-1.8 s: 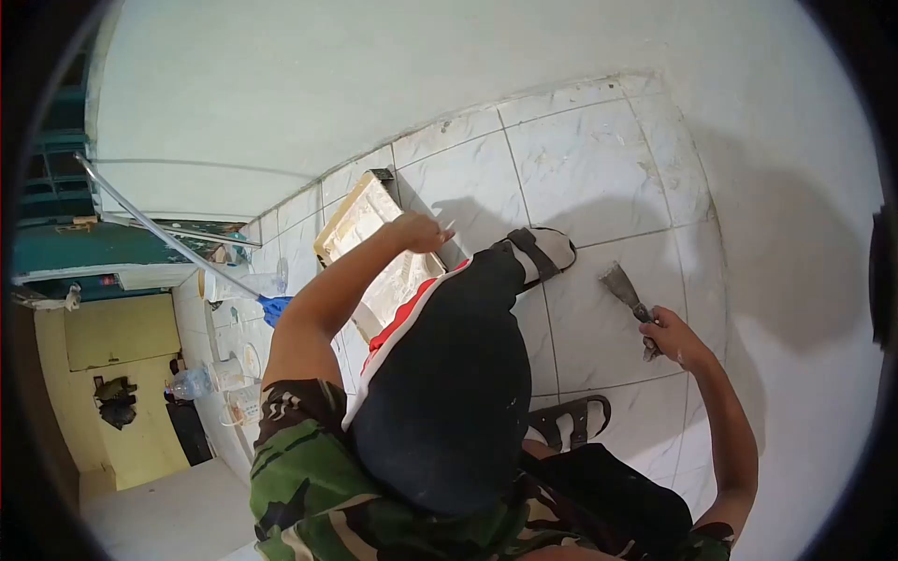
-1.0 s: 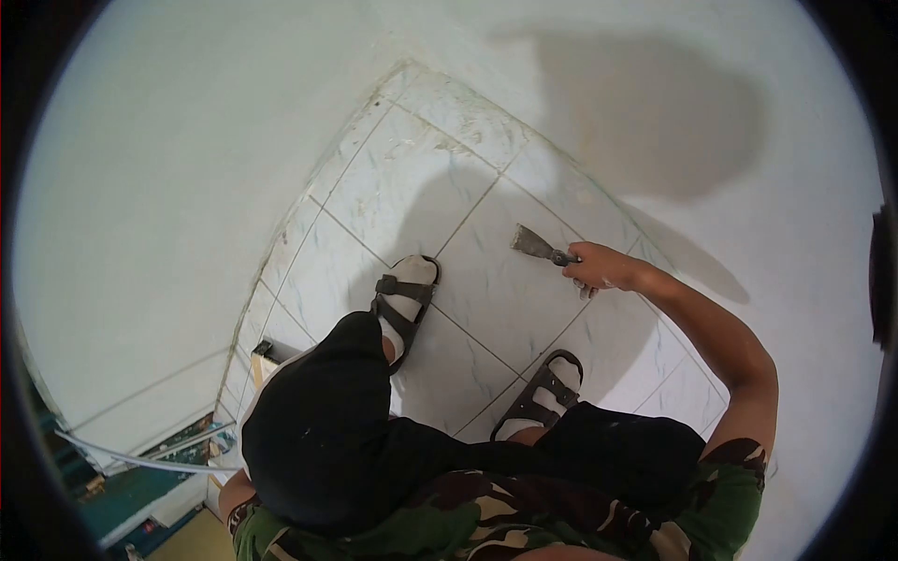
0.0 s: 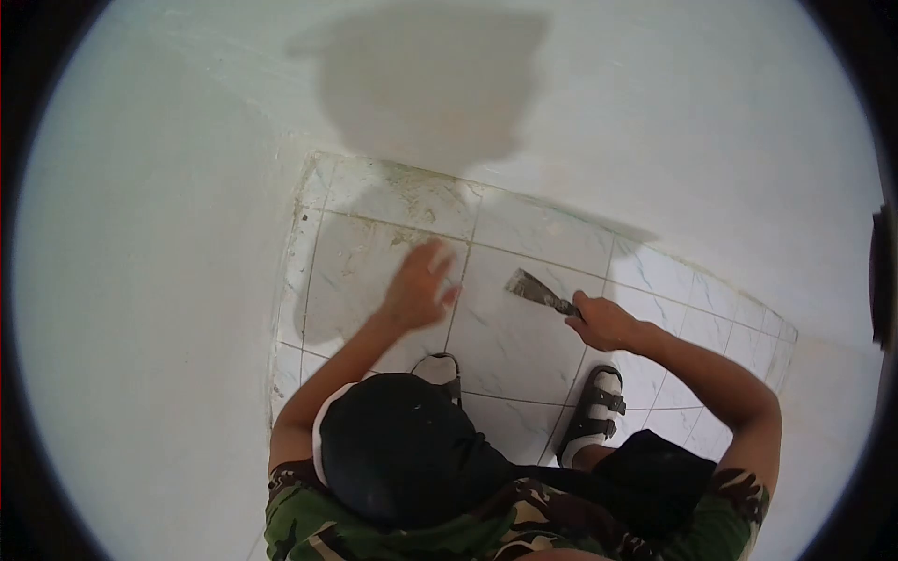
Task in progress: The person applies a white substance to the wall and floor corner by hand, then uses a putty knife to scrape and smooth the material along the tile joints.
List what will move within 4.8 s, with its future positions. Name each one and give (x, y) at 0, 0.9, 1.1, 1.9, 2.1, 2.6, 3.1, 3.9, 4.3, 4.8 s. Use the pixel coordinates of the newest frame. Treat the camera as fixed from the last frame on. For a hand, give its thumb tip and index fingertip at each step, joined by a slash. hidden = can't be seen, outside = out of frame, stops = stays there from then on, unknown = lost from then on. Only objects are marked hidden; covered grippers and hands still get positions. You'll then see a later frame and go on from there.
metal putty knife with dark handle: (553, 300) (649, 349) (654, 361) (654, 358) (653, 352) (655, 360) (658, 369) stops
left hand: (448, 281)/(447, 255) (369, 180)/(331, 170) (511, 240)/(487, 200) (382, 254)/(372, 233) (380, 258)/(369, 239) (351, 185)/(319, 165) (367, 191)/(332, 167) (487, 280)/(482, 236) (355, 175)/(319, 157) (528, 307)/(538, 265)
right hand: (571, 321)/(584, 311) (665, 364)/(675, 367) (666, 377)/(675, 381) (667, 370)/(674, 374) (665, 366)/(673, 368) (669, 373)/(677, 377) (669, 382)/(676, 387) (671, 383)/(678, 388) stops

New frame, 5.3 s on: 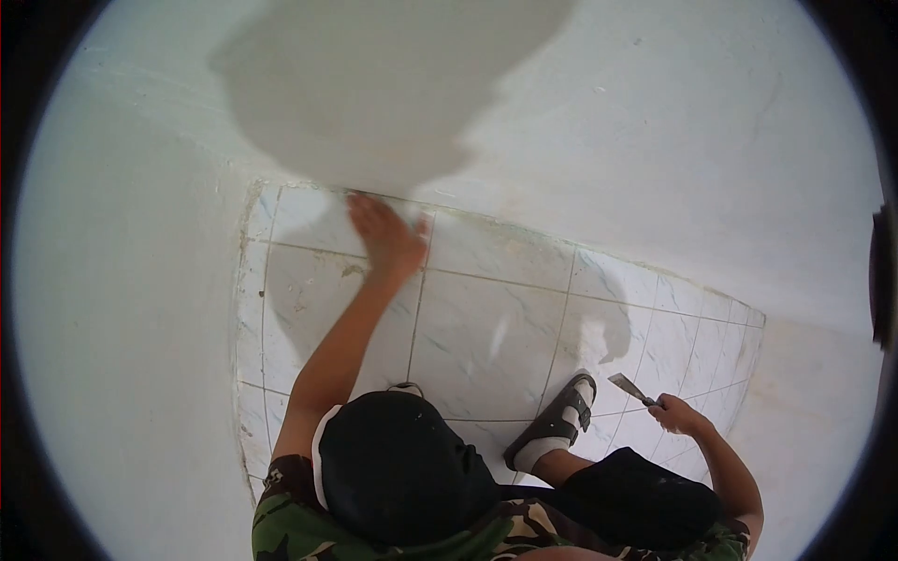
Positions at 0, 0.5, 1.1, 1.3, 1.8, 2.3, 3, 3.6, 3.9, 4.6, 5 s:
metal putty knife with dark handle: (643, 397) (654, 402) (639, 374) (670, 383) (683, 368) (688, 372) (713, 372) (726, 374) (716, 362) (716, 361) (720, 367)
left hand: (419, 218)/(368, 197) (400, 268)/(382, 225) (590, 341)/(596, 304) (569, 318)/(575, 285) (590, 294)/(575, 259) (534, 251)/(498, 234) (580, 280)/(559, 256) (649, 354)/(657, 336) (491, 257)/(470, 234) (571, 284)/(564, 258) (606, 390)/(618, 358)
right hand: (651, 411)/(657, 415) (665, 416)/(670, 415) (652, 391)/(651, 397) (678, 399)/(675, 407) (686, 386)/(683, 395) (689, 387)/(686, 398) (713, 386)/(705, 395) (725, 387)/(714, 394) (718, 375)/(707, 382) (716, 377)/(705, 382) (720, 383)/(707, 390)

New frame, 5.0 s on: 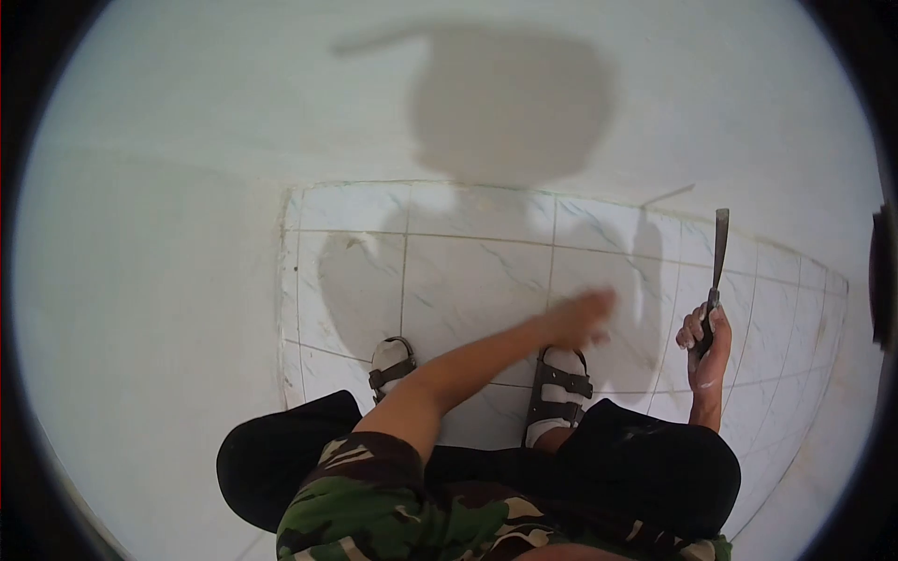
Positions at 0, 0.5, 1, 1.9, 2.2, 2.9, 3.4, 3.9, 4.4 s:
metal putty knife with dark handle: (716, 285) (668, 290) (693, 264) (433, 262) (431, 259) (386, 268) (479, 258) (445, 264) (474, 262)
left hand: (601, 339)/(614, 301) (323, 256)/(331, 226) (297, 203)/(271, 196) (292, 249)/(269, 251) (292, 219)/(269, 210) (311, 221)/(287, 207) (308, 374)/(282, 380) (399, 241)/(380, 205) (310, 360)/(285, 359)
right hand: (719, 307)/(704, 320) (672, 313)/(671, 328) (716, 289)/(728, 303) (428, 300)/(466, 303) (423, 301)/(461, 295) (379, 296)/(403, 303) (478, 306)/(521, 251) (441, 306)/(467, 289) (473, 306)/(509, 255)

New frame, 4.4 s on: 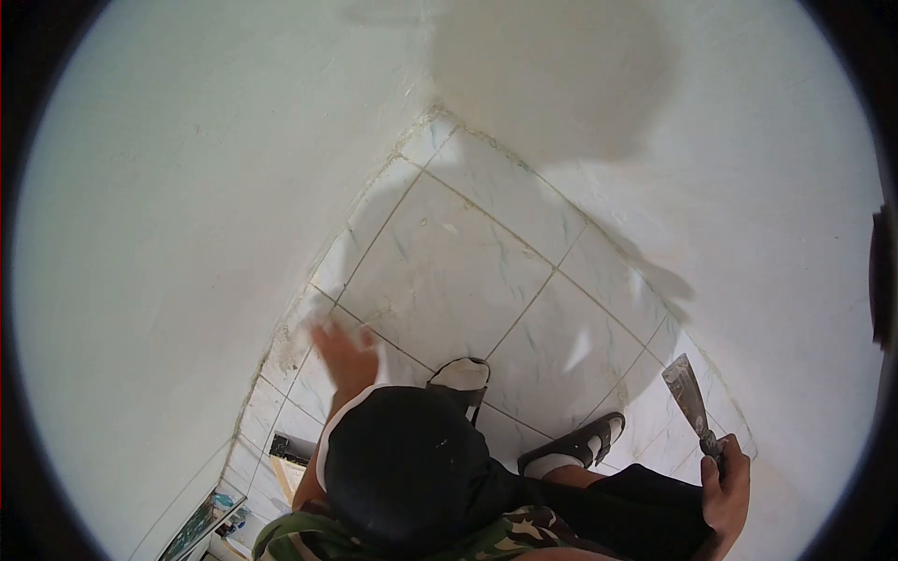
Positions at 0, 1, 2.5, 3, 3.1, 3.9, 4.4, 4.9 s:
metal putty knife with dark handle: (703, 428) (610, 376) (451, 263) (437, 253) (436, 251) (517, 277) (671, 397) (697, 381)
left hand: (364, 333)/(329, 315) (515, 330)/(530, 304) (439, 260)/(441, 238) (429, 254)/(428, 231) (427, 252)/(427, 229) (477, 257)/(492, 221) (338, 327)/(301, 316) (439, 191)/(402, 162)
right hand: (708, 464)/(725, 441) (617, 418)/(620, 401) (451, 266)/(457, 280) (440, 267)/(444, 280) (437, 259)/(441, 271) (519, 303)/(534, 302) (681, 431)/(693, 431) (702, 415)/(710, 418)

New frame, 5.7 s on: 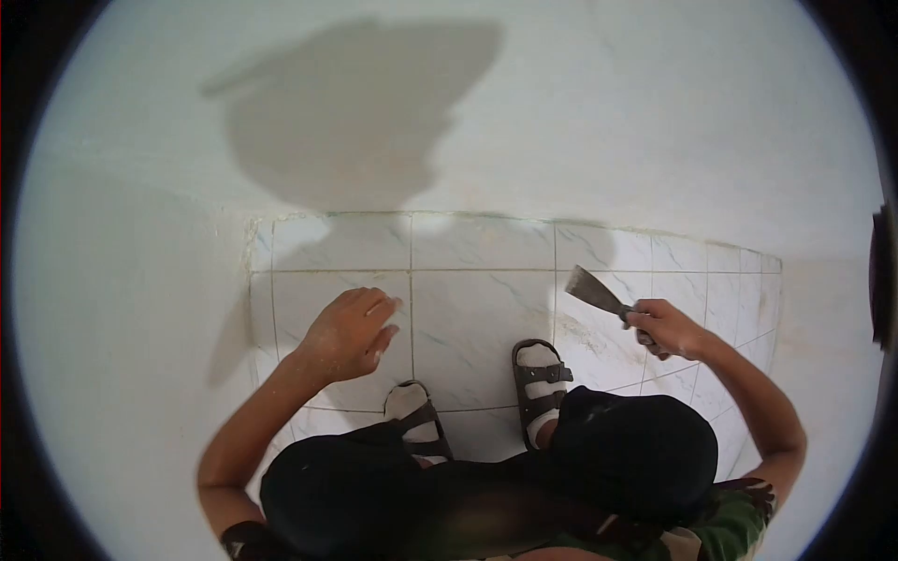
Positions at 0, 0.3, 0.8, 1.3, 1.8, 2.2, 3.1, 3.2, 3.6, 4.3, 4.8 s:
metal putty knife with dark handle: (617, 307) (558, 289) (550, 269) (551, 256) (543, 266) (541, 276) (525, 271) (524, 268) (522, 282) (519, 271) (521, 270)
left hand: (390, 327)/(395, 309) (458, 339)/(470, 315) (541, 268)/(549, 248) (545, 258)/(550, 240) (532, 265)/(538, 242) (528, 282)/(531, 259) (511, 276)/(514, 254) (511, 275)/(514, 253) (510, 281)/(512, 260) stops
right hand: (630, 320)/(633, 328) (560, 299)/(562, 309) (550, 273)/(556, 286) (548, 256)/(552, 265) (538, 262)/(545, 270) (541, 285)/(544, 290) (526, 274)/(537, 284) (524, 273)/(536, 282) (519, 282)/(533, 292) (521, 277)/(532, 284) (522, 272)/(537, 280)

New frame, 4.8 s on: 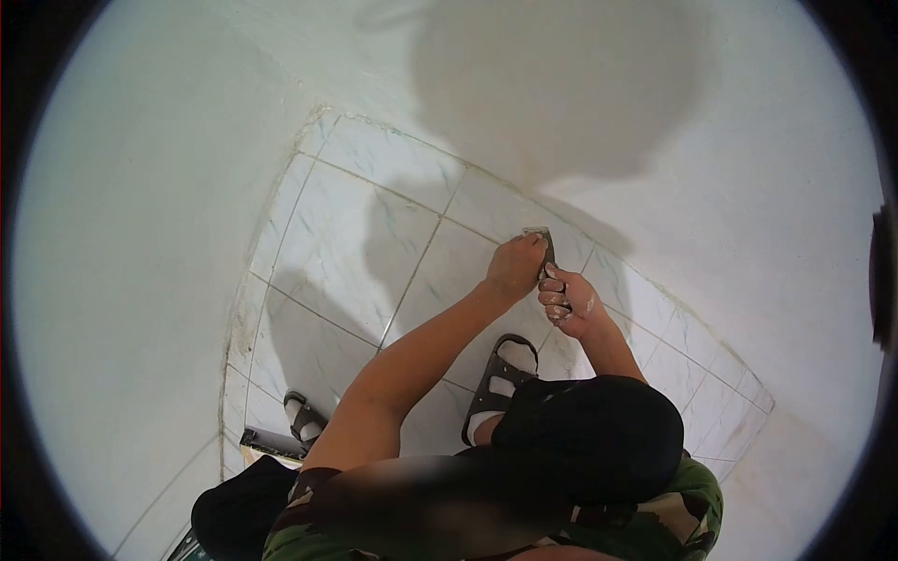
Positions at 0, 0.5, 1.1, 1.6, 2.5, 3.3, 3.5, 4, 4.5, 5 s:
metal putty knife with dark handle: (547, 262) (539, 256) (529, 258) (533, 256) (537, 255) (534, 243) (530, 252) (529, 251) (533, 241) (526, 257)
left hand: (536, 264)/(539, 246) (531, 255)/(540, 236) (524, 260)/(532, 239) (526, 254)/(535, 240) (532, 252)/(539, 240) (529, 242)/(536, 225) (521, 251)/(531, 233) (519, 249)/(528, 232) (529, 237)/(535, 221) (513, 256)/(527, 235)
right hand: (548, 263)/(558, 277) (538, 251)/(546, 270) (529, 258)/(540, 274) (529, 255)/(540, 270) (533, 255)/(545, 269) (530, 240)/(540, 252) (527, 248)/(537, 258) (529, 241)/(538, 254) (530, 240)/(540, 254) (524, 251)/(535, 267)

